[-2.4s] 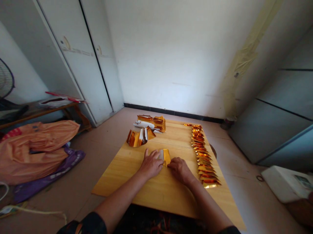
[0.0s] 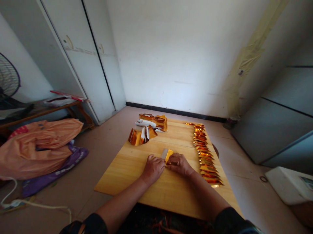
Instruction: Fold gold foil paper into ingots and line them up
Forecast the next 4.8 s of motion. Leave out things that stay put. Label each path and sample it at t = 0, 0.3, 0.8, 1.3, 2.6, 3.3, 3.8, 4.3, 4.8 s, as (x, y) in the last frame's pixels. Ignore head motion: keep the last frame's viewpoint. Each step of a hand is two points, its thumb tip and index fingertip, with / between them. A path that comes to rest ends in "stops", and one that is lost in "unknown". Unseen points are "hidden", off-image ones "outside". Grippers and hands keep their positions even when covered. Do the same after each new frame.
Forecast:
left hand: (163, 165)/(165, 166) (164, 164)/(165, 165) (163, 166)/(165, 168) (161, 167)/(166, 168) (162, 169)/(167, 167) (164, 163)/(162, 166) (159, 161)/(159, 164) (159, 163)/(160, 166) (161, 169)/(165, 166)
right hand: (168, 166)/(167, 166) (170, 167)/(168, 167) (169, 166)/(168, 166) (169, 162)/(169, 164) (172, 161)/(169, 162) (171, 162)/(169, 163) (167, 168)/(166, 170) (167, 168)/(166, 170) (172, 165)/(169, 166)

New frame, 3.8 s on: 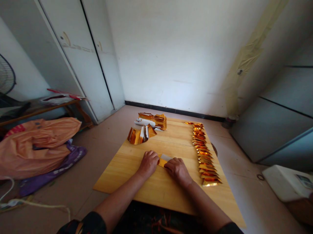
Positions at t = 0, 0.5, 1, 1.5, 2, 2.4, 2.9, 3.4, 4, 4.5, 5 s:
left hand: (159, 160)/(158, 163) (159, 161)/(159, 165) (160, 168)/(164, 165) (161, 168)/(165, 166) (162, 167)/(163, 165) (162, 164)/(163, 165) (161, 164)/(162, 164) (161, 164)/(163, 163) (163, 165)/(163, 164) (164, 170)/(165, 163) (163, 171)/(165, 163)
right hand: (166, 167)/(165, 169) (166, 167)/(166, 168) (171, 164)/(169, 165) (171, 162)/(171, 165) (170, 166)/(168, 165) (170, 163)/(168, 166) (165, 164)/(166, 167) (172, 164)/(172, 168) (170, 165)/(168, 166) (170, 164)/(169, 165) (170, 161)/(170, 162)

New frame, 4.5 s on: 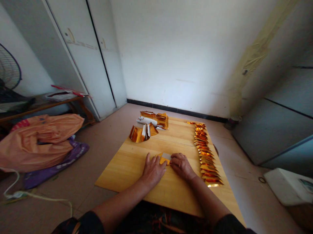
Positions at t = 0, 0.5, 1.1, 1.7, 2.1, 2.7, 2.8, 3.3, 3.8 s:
gold foil paper sheet: (166, 159) (165, 159) (165, 159) (165, 159) (165, 159) (162, 163) stops
left hand: (165, 168)/(166, 162) (164, 170)/(166, 162) (163, 168)/(167, 163) (163, 168)/(167, 163) (163, 168)/(167, 163) (158, 163)/(158, 164) (157, 165)/(158, 165) (156, 166)/(158, 165) (159, 164)/(161, 162)
right hand: (172, 163)/(170, 165) (171, 160)/(171, 161) (171, 159)/(171, 160) (174, 160)/(171, 159) (172, 160)/(171, 158) (165, 171)/(161, 171) (165, 174)/(161, 171) (163, 169)/(162, 169) (165, 167)/(162, 167)

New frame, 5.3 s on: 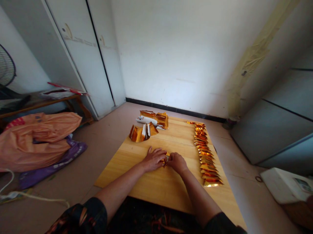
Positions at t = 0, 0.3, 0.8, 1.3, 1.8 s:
right hand: (166, 161)/(169, 162) (167, 160)/(170, 162) (165, 160)/(170, 162) (173, 162)/(172, 162) (173, 162)/(172, 161)

